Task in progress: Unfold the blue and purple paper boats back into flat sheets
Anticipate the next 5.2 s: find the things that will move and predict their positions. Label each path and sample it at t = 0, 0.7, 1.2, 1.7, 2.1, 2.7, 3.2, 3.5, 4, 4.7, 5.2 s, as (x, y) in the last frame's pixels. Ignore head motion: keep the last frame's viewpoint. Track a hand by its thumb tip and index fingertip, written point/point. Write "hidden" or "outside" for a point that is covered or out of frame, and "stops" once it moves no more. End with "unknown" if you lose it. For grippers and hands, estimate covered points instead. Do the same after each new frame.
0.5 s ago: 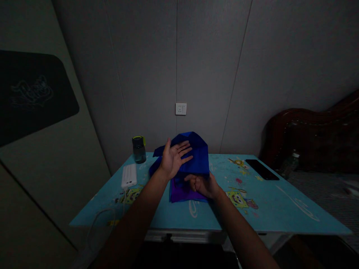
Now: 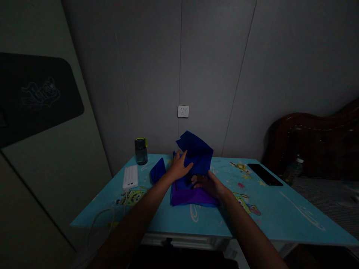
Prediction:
creased blue paper sheet: (196, 157) (197, 168) (197, 175) (196, 180) (197, 179) (192, 174) (194, 169) (192, 169) (192, 170) (192, 167) (192, 159)
left hand: (192, 163)/(186, 150) (195, 171)/(193, 154) (192, 159)/(198, 150) (193, 176)/(195, 170) (192, 176)/(194, 170) (176, 169)/(180, 159) (182, 183)/(179, 164) (177, 177)/(174, 161) (180, 176)/(177, 164) (183, 172)/(181, 166) (182, 170)/(179, 160)
right hand: (207, 170)/(194, 178) (207, 170)/(208, 181) (210, 182)/(211, 184) (212, 189)/(213, 182) (192, 216)/(188, 194) (197, 192)/(196, 177) (188, 186)/(189, 173) (186, 194)/(186, 181) (187, 192)/(186, 181) (187, 194)/(183, 182) (199, 172)/(201, 162)

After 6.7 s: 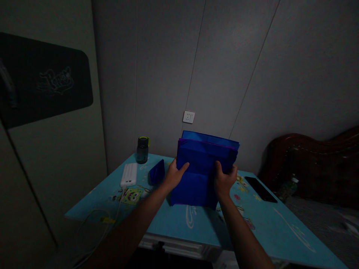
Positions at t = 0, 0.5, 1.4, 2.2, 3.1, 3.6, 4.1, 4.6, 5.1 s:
creased blue paper sheet: (200, 172) (201, 175) (208, 174) (200, 176) (196, 167) (200, 185) stops
stack of purple and blue paper sheets: (206, 139) (205, 140) (219, 138) (198, 204) (189, 144) (200, 162) (199, 164) (194, 158) (197, 162)
left hand: (188, 163)/(185, 157) (188, 165)/(185, 159) (188, 178)/(187, 175) (189, 179)/(189, 177) (182, 166)/(179, 160) (179, 181)/(179, 171) (177, 182)/(176, 170) (177, 173)/(170, 160) (177, 173)/(170, 163)
right hand: (217, 162)/(224, 166) (220, 158)/(215, 161) (239, 150)/(236, 153) (213, 181)/(214, 178) (214, 179)/(221, 178) (227, 181)/(228, 173) (225, 185)/(224, 176) (228, 185)/(233, 177) (222, 188)/(229, 182)

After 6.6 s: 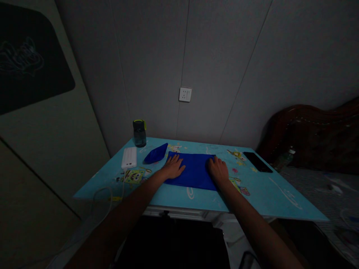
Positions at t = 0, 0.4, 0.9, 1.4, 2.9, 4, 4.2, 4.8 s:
creased blue paper sheet: (194, 170) (192, 170) (192, 170) (192, 170) (200, 168) (184, 148) stops
blue paper boat: (156, 155) (156, 155) (156, 155) (156, 155) (156, 155) (158, 147) (160, 148) (157, 127)
right hand: (209, 163)/(210, 162) (190, 174)/(191, 164) (196, 161)/(202, 156) (207, 175)/(210, 166) (210, 190)/(209, 175) (207, 168)/(205, 160) (215, 167)/(212, 161) (212, 166)/(208, 160)

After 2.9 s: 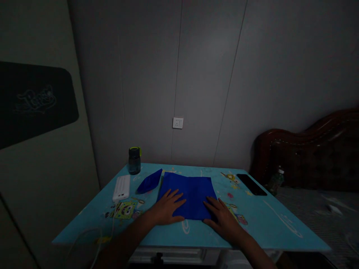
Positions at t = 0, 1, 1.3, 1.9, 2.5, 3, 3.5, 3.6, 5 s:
creased blue paper sheet: (190, 195) (174, 171) stops
blue paper boat: (150, 182) (153, 175) (154, 175) (150, 158) (190, 178) (183, 188) (180, 193) stops
left hand: (183, 222)/(186, 201) (150, 174)/(153, 172) (152, 177)/(152, 176) (152, 174)/(154, 170) (184, 190)/(189, 185) (179, 190)/(181, 181) (178, 195)/(177, 189) (178, 194)/(177, 188) (177, 188)/(178, 186)
right hand: (205, 220)/(203, 201) (200, 194)/(198, 185) (208, 193)/(204, 185) (204, 192)/(200, 185) (193, 179)/(189, 178) (189, 182)/(186, 189) (185, 186)/(182, 191) (185, 186)/(183, 193) (185, 186)/(183, 185)

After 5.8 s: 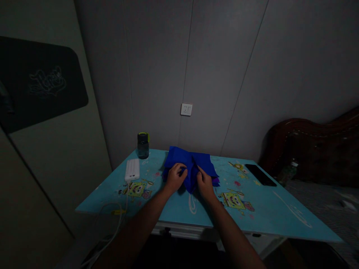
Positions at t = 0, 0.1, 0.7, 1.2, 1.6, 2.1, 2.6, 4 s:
left hand: (186, 170)/(186, 169) (185, 169)/(186, 167) (179, 164)/(181, 162) (179, 163)/(182, 161) (181, 164)/(186, 164) (188, 170)/(188, 165) (187, 171)/(186, 165) (186, 168)/(186, 165)
right hand: (198, 173)/(196, 165) (198, 172)/(196, 165) (204, 168)/(200, 163) (201, 167)/(200, 161) (195, 171)/(198, 161) (197, 170)/(194, 170) (204, 166)/(198, 171) (199, 172)/(204, 161)

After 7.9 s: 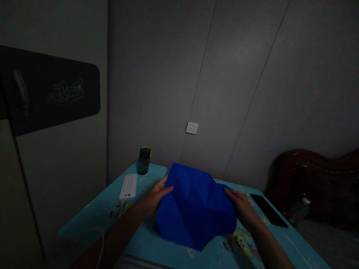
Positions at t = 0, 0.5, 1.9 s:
blue paper boat: (195, 205) (195, 189) (189, 198)
left hand: (175, 187)/(176, 174) (172, 161)/(174, 160) (187, 190)/(186, 181)
right hand: (225, 188)/(218, 192) (220, 171)/(218, 171) (193, 187)/(195, 181)

